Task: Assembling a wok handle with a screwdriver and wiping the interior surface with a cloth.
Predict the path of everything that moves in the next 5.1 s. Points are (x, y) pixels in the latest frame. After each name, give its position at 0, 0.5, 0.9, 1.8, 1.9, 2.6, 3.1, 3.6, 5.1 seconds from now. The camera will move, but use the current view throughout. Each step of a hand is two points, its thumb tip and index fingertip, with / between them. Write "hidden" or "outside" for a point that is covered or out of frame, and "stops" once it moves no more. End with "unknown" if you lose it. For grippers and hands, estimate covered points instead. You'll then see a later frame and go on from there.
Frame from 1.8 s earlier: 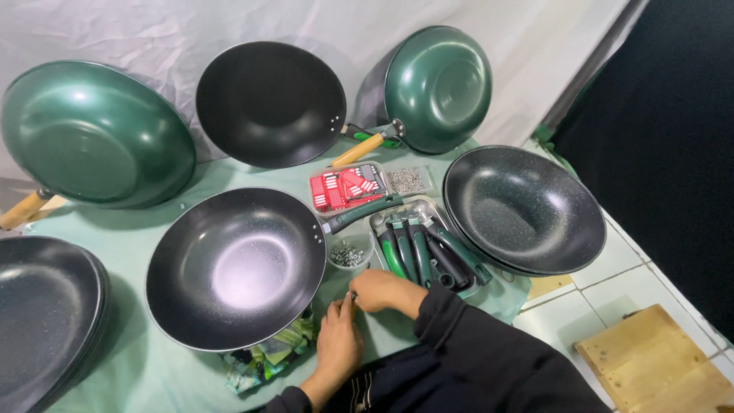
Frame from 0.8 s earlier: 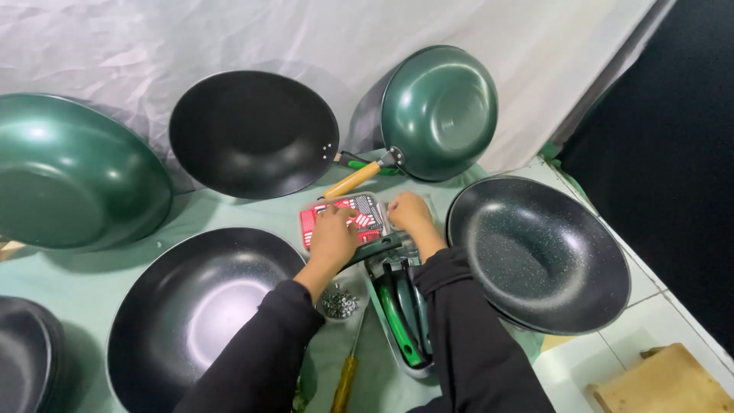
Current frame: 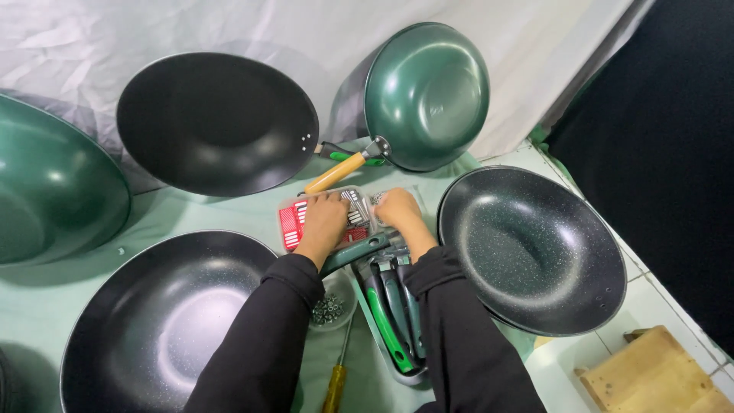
red patterned tag with white back: hidden hidden hidden (358, 192) (358, 193) (350, 188) (336, 187) (262, 272) (198, 377)
small metal ball chain: hidden hidden hidden hidden hidden (373, 187) (339, 210) (268, 275) hidden
left hand: (341, 207)/(345, 208) (338, 215)/(341, 215) (344, 216)/(344, 214) (354, 213)/(362, 208) (354, 214)/(362, 207) (350, 213)/(354, 202) (337, 210)/(339, 207) (267, 275)/(269, 274) (195, 401)/(208, 403)
right hand: (371, 211)/(379, 213) (373, 183)/(369, 193) (378, 194)/(375, 199) (396, 205)/(395, 208) (396, 206)/(395, 209) (376, 179)/(370, 176) (339, 199)/(330, 193) (249, 263)/(238, 256) (206, 403)/(197, 395)

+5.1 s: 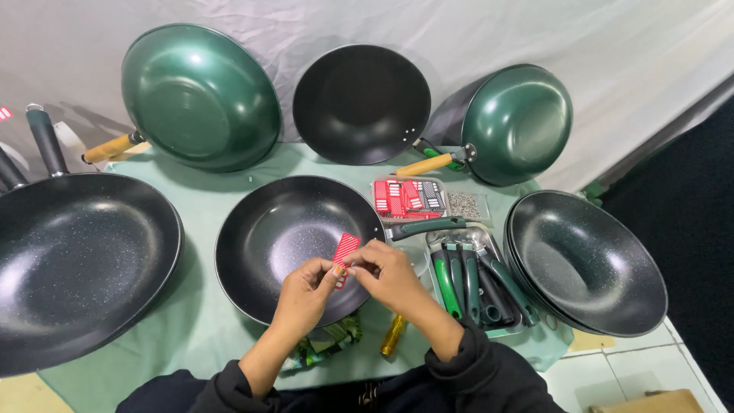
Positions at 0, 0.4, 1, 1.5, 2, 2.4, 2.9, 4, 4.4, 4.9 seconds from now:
red patterned tag with white back: (345, 252) (345, 254) (351, 278) (354, 283) (343, 281) (348, 279) (346, 280) (342, 288) (346, 291) (349, 294)
left hand: (340, 268)/(344, 274) (338, 272)/(349, 269) (352, 286)/(361, 277) (351, 290)/(366, 279) (339, 272)/(342, 267) (341, 276)/(341, 273) (341, 275)/(339, 262) (345, 282)/(347, 270) (348, 286)/(351, 271) (352, 288)/(355, 274)
right hand: (348, 270)/(344, 263) (347, 267)/(345, 265) (361, 256)/(356, 253) (365, 260)/(362, 261) (362, 263)/(359, 256) (357, 270)/(355, 264) (354, 270)/(352, 266) (375, 247)/(371, 243) (369, 249)/(364, 244) (362, 252)/(357, 249)

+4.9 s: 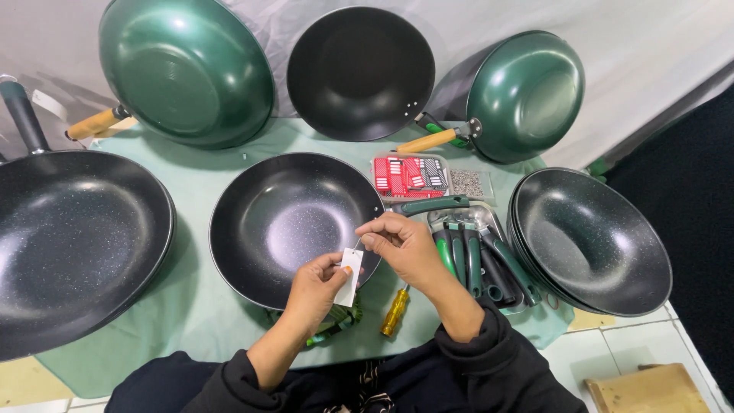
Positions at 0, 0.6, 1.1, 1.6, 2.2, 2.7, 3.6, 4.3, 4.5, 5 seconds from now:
small metal ball chain: (358, 243) (358, 243) (357, 245) (358, 244) (348, 244) (344, 244) (336, 242) (336, 250) stops
left hand: (352, 270)/(354, 255) (352, 270)/(354, 256) (352, 271)/(353, 257) (352, 271)/(354, 257) (344, 266)/(343, 244) (340, 263)/(345, 237) (323, 242)/(329, 246) (326, 247)/(331, 249) (325, 248)/(330, 250) (331, 250)/(336, 248)
right hand: (362, 234)/(357, 231) (362, 235)/(357, 230) (361, 237)/(356, 233) (362, 236)/(356, 233) (357, 247)/(350, 242) (341, 245)/(341, 241) (348, 246)/(346, 241) (343, 257)/(339, 247) (342, 258)/(341, 248) (351, 248)/(344, 241)

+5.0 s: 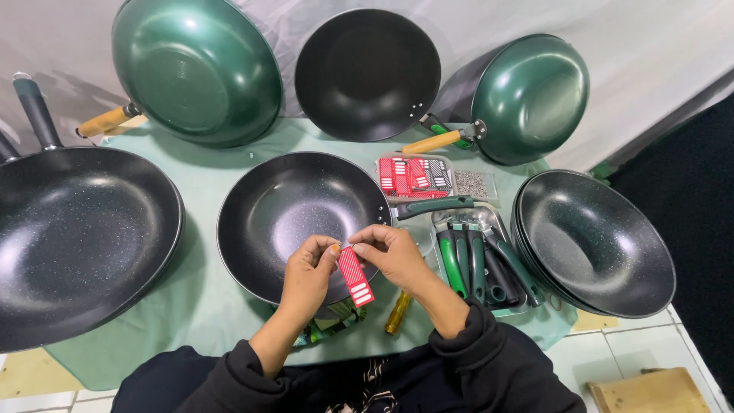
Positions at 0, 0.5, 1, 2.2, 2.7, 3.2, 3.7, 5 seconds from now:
red patterned tag with white back: (356, 276) (343, 277) (343, 249) (414, 242) (463, 199) (454, 203) (440, 212) (444, 213)
small metal ball chain: (345, 247) (349, 243) (348, 236) (420, 214) (458, 184) (462, 184) (462, 185) (459, 191)
left hand: (336, 248)/(341, 246) (336, 244)/(339, 242) (331, 235)/(330, 234) (411, 206)/(411, 207) (447, 179)/(449, 180) (452, 171)/(453, 173) (458, 176)/(457, 177) (463, 186)/(465, 185)
right hand: (356, 247)/(350, 239) (362, 240)/(357, 233) (362, 239)/(359, 231) (434, 209)/(429, 209) (471, 193)/(468, 189) (468, 191)/(467, 187) (467, 193)/(465, 185) (454, 209)/(456, 189)

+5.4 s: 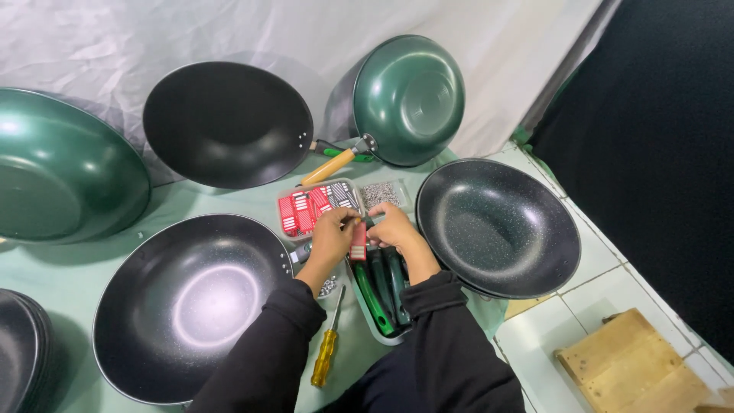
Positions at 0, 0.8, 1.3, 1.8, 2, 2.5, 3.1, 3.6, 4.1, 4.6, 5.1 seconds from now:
right hand: (368, 237)/(369, 217) (370, 236)/(366, 227) (367, 225)/(366, 220) stops

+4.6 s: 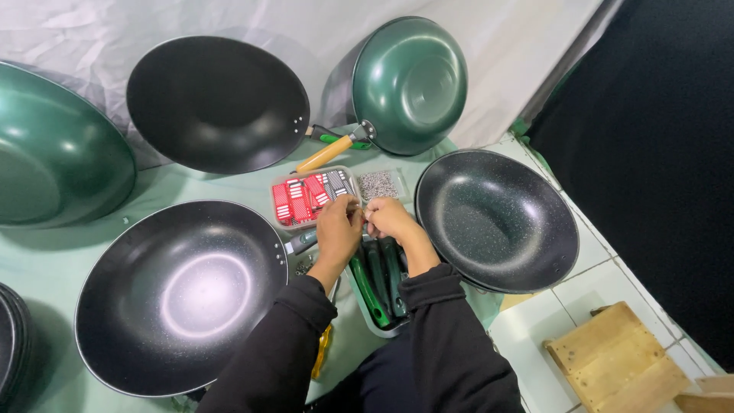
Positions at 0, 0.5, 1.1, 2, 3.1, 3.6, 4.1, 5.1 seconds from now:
red patterned tag with white back: hidden hidden hidden (355, 236) (354, 251) (353, 244) (351, 246) (344, 259)
left hand: (357, 214)/(356, 204) (359, 213)/(359, 204) (360, 221)/(360, 201) (352, 239)/(348, 235) (346, 266)/(342, 260) (338, 278)/(334, 272) (306, 301)/(306, 293) (268, 387)/(269, 373)
right hand: (367, 213)/(364, 218) (368, 214)/(364, 219) (368, 213)/(365, 215) (368, 216)/(365, 215) (370, 225)/(369, 221) (372, 223)/(373, 219) (374, 216)/(378, 210) (345, 236)/(331, 227)

